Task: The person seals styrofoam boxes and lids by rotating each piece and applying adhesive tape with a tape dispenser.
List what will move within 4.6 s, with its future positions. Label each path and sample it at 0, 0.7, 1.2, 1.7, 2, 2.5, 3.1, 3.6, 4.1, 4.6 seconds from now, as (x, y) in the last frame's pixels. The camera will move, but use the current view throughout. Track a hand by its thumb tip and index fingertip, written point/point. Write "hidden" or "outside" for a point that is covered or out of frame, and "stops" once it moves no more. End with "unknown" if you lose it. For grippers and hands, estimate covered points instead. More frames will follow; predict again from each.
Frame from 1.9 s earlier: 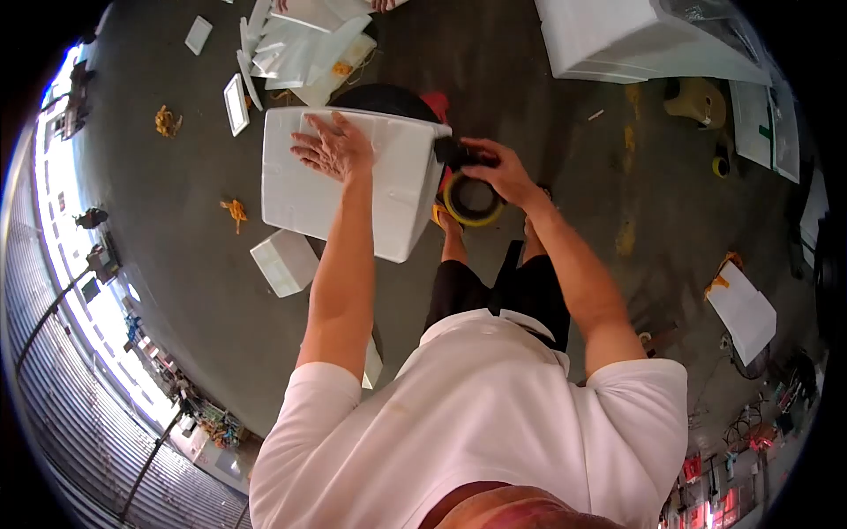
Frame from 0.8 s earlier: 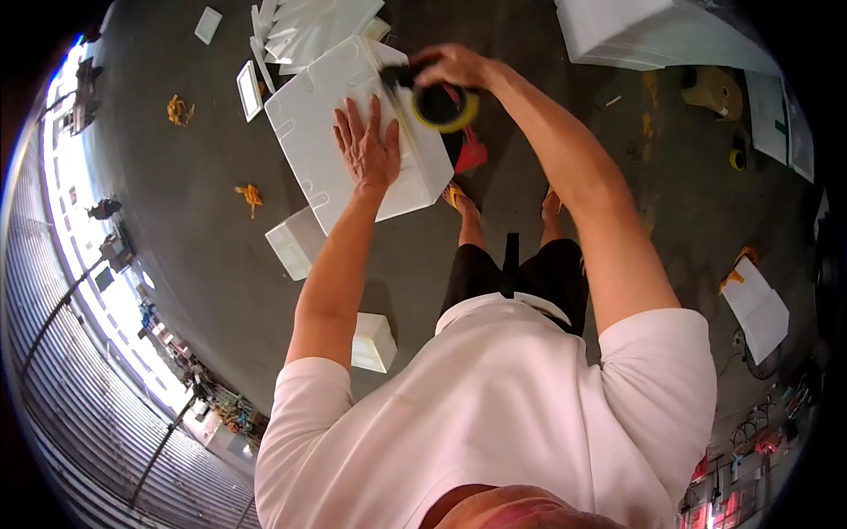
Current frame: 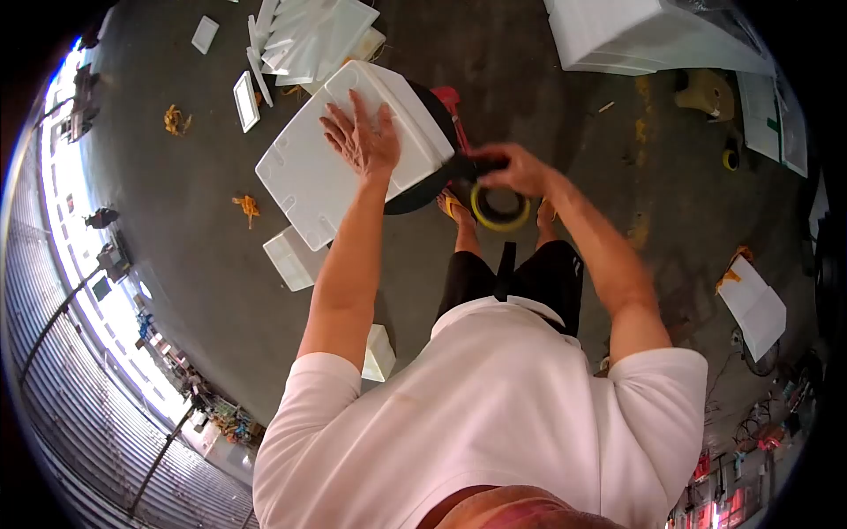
tape dispenser with yellow roll: (494, 196) (457, 122) (510, 144) (486, 131) (499, 171) (506, 200) (487, 195) (487, 181) (485, 202) (452, 157)
white taped styrofoam box: (352, 152) (354, 160) (377, 161) (378, 146) (379, 161) (403, 141) (375, 143) (382, 145) (373, 156) (356, 161)
left hand: (387, 108)/(350, 91) (353, 88)/(317, 94) (422, 152)/(406, 107) (397, 111)/(365, 83) (333, 80)/(296, 100) (422, 97)/(369, 73) (371, 77)/(324, 69) (420, 135)/(380, 94) (370, 78)/(315, 90) (330, 78)/(297, 100)
right hand: (480, 184)/(468, 159) (472, 108)/(492, 98) (521, 128)/(525, 113) (472, 126)/(461, 109) (490, 164)/(479, 141) (494, 188)/(486, 165) (479, 180)/(471, 156) (480, 166)/(474, 143) (477, 204)/(461, 183) (464, 139)/(480, 126)

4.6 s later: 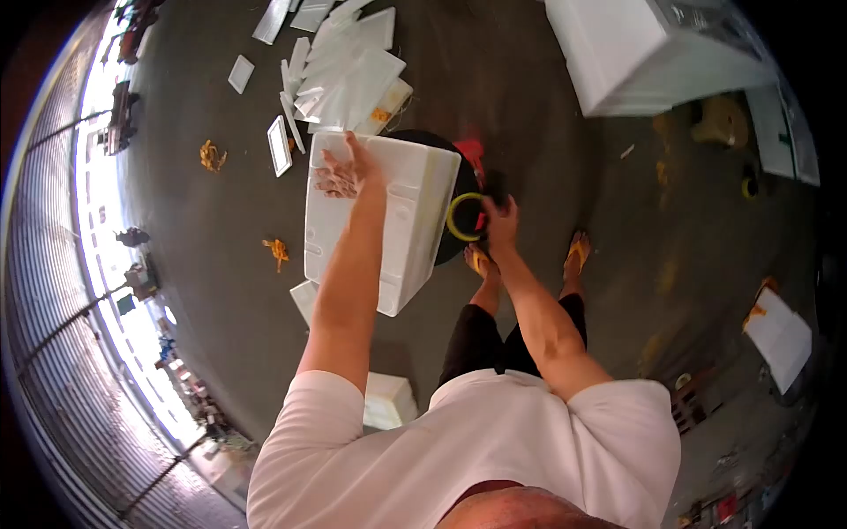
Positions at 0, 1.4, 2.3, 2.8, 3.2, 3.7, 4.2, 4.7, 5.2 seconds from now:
tape dispenser with yellow roll: (474, 213) (514, 315) (493, 183) (488, 242) (478, 212) (500, 204) (476, 180) (487, 243) (447, 210)
white taped styrofoam box: (379, 216) (352, 232) (382, 192) (358, 208) (379, 234) (424, 232) (393, 202) (363, 197) (351, 208)
left hand: (352, 131)/(322, 151) (269, 218)/(284, 223) (392, 239)/(413, 196) (337, 155)/(314, 133) (360, 169)/(342, 152) (420, 189)/(402, 150) (392, 146)/(376, 108) (327, 118)/(295, 107) (294, 126)/(260, 131)
right hand: (485, 195)/(501, 181) (546, 313)/(530, 295) (480, 168)/(470, 151) (472, 234)/(462, 210) (467, 204)/(458, 180) (495, 196)/(486, 175) (471, 167)/(471, 146) (471, 246)/(460, 219) (458, 191)/(477, 177)

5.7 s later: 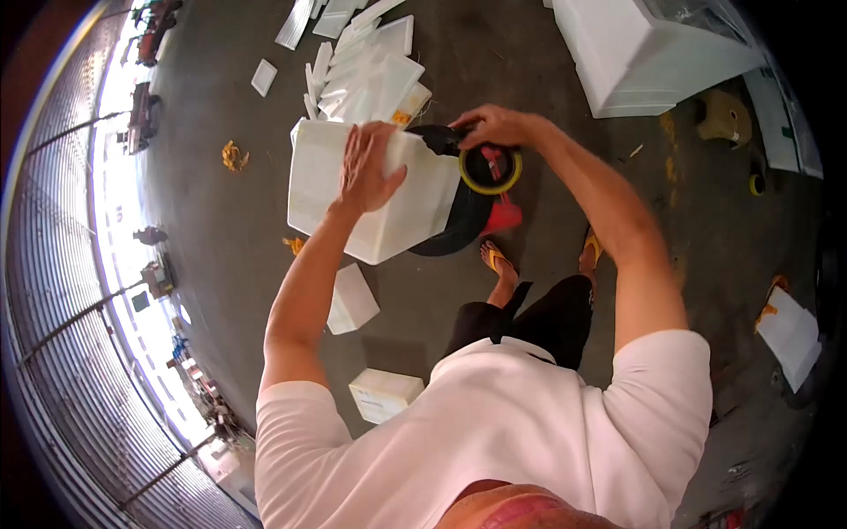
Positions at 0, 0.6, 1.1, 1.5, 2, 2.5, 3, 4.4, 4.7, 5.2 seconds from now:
tape dispenser with yellow roll: (482, 160) (485, 231) (479, 157) (512, 267) (434, 328) (439, 227) (348, 121) (527, 205) (522, 218) (519, 243)
white taped styrofoam box: (371, 188) (377, 211) (414, 198) (396, 184) (381, 175) (355, 181) (347, 186) (428, 183) (420, 173) (402, 202)
left hand: (399, 169)/(393, 127) (380, 156)/(358, 136) (450, 257)/(459, 220) (425, 113)/(411, 98) (348, 88)/(327, 93) (275, 126)/(267, 133) (296, 186)/(315, 181) (472, 211)/(477, 189) (417, 106)/(394, 104) (375, 116)/(358, 117)
right hand: (463, 148)/(449, 132) (471, 219)/(456, 194) (465, 144)/(459, 127) (505, 245)/(499, 216) (421, 319)/(407, 294) (454, 209)/(463, 195) (345, 89)/(337, 102) (518, 193)/(506, 179) (514, 208)/(507, 189) (510, 230)/(503, 210)

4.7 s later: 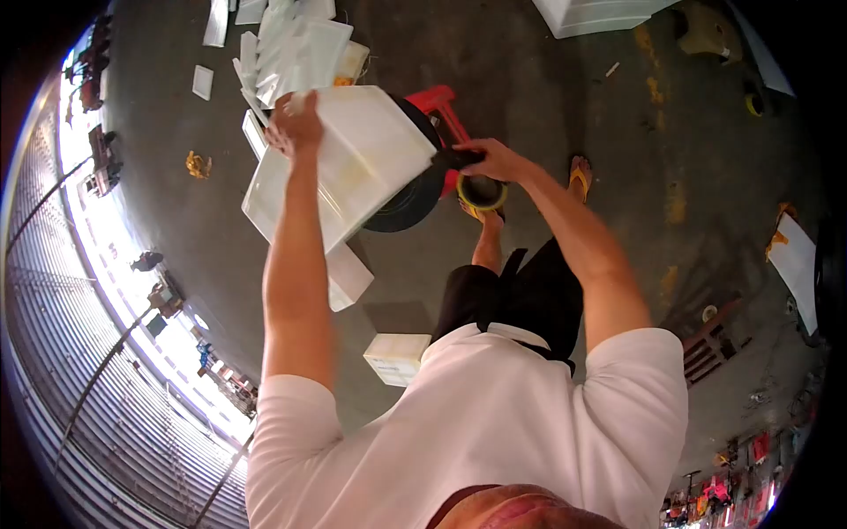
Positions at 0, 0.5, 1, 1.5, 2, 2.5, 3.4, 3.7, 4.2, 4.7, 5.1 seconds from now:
tape dispenser with yellow roll: (476, 183) (480, 210) (489, 191) (467, 175) (481, 221) (463, 161) (388, 158) (463, 238) (449, 171) (391, 157) (462, 266)
white taped styrofoam box: (341, 165) (339, 195) (351, 176) (339, 174) (342, 184) (328, 191) (322, 197) (332, 203) (330, 195) (323, 186) (326, 183)
left hand: (315, 93)/(291, 98) (281, 114)/(267, 120) (345, 114)/(313, 96) (331, 115)/(289, 87) (266, 122)/(235, 135) (386, 182)/(355, 134) (346, 180)/(314, 148) (313, 146)/(277, 141) (397, 214)/(374, 161) (333, 158)/(294, 136) (314, 142)/(275, 140)
right hand: (464, 174)/(452, 151) (466, 197)/(455, 174) (474, 176)/(463, 149) (453, 162)/(443, 140) (469, 206)/(467, 186) (463, 138)/(466, 119) (370, 149)/(367, 125) (449, 226)/(433, 197) (430, 160)/(412, 138) (372, 146)/(366, 124) (450, 259)/(437, 227)

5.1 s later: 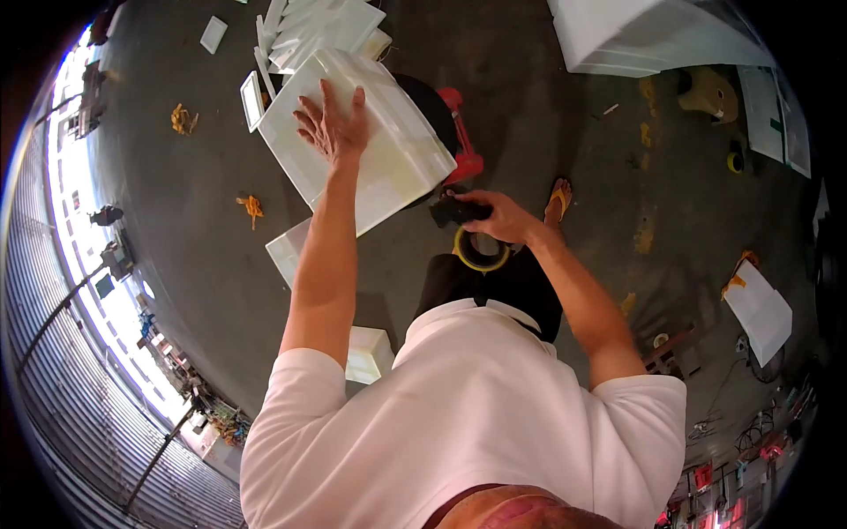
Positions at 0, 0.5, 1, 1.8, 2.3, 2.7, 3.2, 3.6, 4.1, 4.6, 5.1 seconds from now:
tape dispenser with yellow roll: (476, 238) (462, 153) (449, 120) (221, 260) (227, 278) (239, 281) (271, 290) (484, 395) (516, 375) (639, 306) hidden
white taped styrofoam box: (357, 139) (356, 140) (363, 120) (284, 259) (273, 279) (275, 280) (276, 271) stops
left hand: (367, 94)/(324, 83) (325, 92)/(292, 101) (253, 156)/(244, 163) (260, 312)/(275, 312) (269, 321)/(277, 317) (276, 316)/(282, 314) (304, 312)/(304, 312) (259, 259)/(263, 255) (351, 265)/(350, 268) (398, 125)/(405, 123) unknown
right hand: (468, 229)/(459, 200) (474, 147)/(500, 147) (466, 110)/(449, 101) (210, 253)/(216, 255) (219, 274)/(224, 276) (231, 281)/(237, 276) (253, 287)/(275, 270) (493, 406)/(495, 400) (531, 389)/(529, 372) (658, 327)/(657, 304) unknown

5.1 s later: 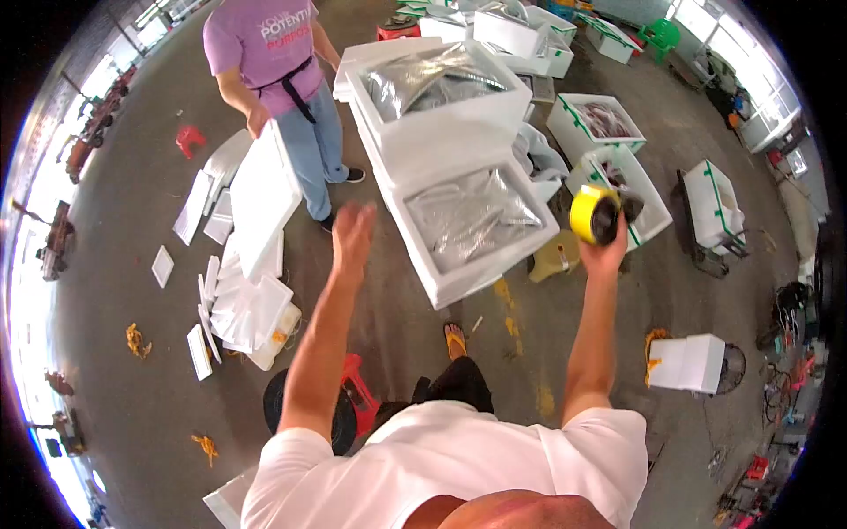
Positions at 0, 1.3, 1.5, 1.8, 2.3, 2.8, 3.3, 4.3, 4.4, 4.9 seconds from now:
tape dispenser with yellow roll: (601, 213) (330, 372) (304, 397) (317, 411) (419, 430) (374, 448) (282, 411) (294, 432) (308, 430) (290, 430)
styrofoam box with foil liner: (439, 103) (291, 417) (275, 430) (268, 443) (297, 462) (297, 462) (297, 462) (267, 460) (271, 454) (255, 459)
white styrofoam lid: (263, 198) (263, 198) (263, 198) (263, 198) (244, 436) (360, 422) (306, 410) (291, 423) (292, 423) (270, 424)
left hand: (369, 208)/(361, 203) (277, 460)/(269, 447) (270, 470)/(258, 459) (243, 463)/(238, 460) (234, 479)/(230, 469) (300, 507)/(290, 497) (260, 472)/(253, 468) (264, 473)/(261, 470) (264, 469)/(260, 464) (290, 455)/(263, 442)
right hand: (622, 213)/(606, 196) (323, 357)/(320, 359) (298, 382)/(295, 384) (316, 395)/(312, 401) (431, 422)/(420, 418) (368, 442)/(364, 431) (268, 404)/(272, 400) (280, 425)/(286, 416) (295, 421)/(302, 410) (279, 423)/(285, 412)

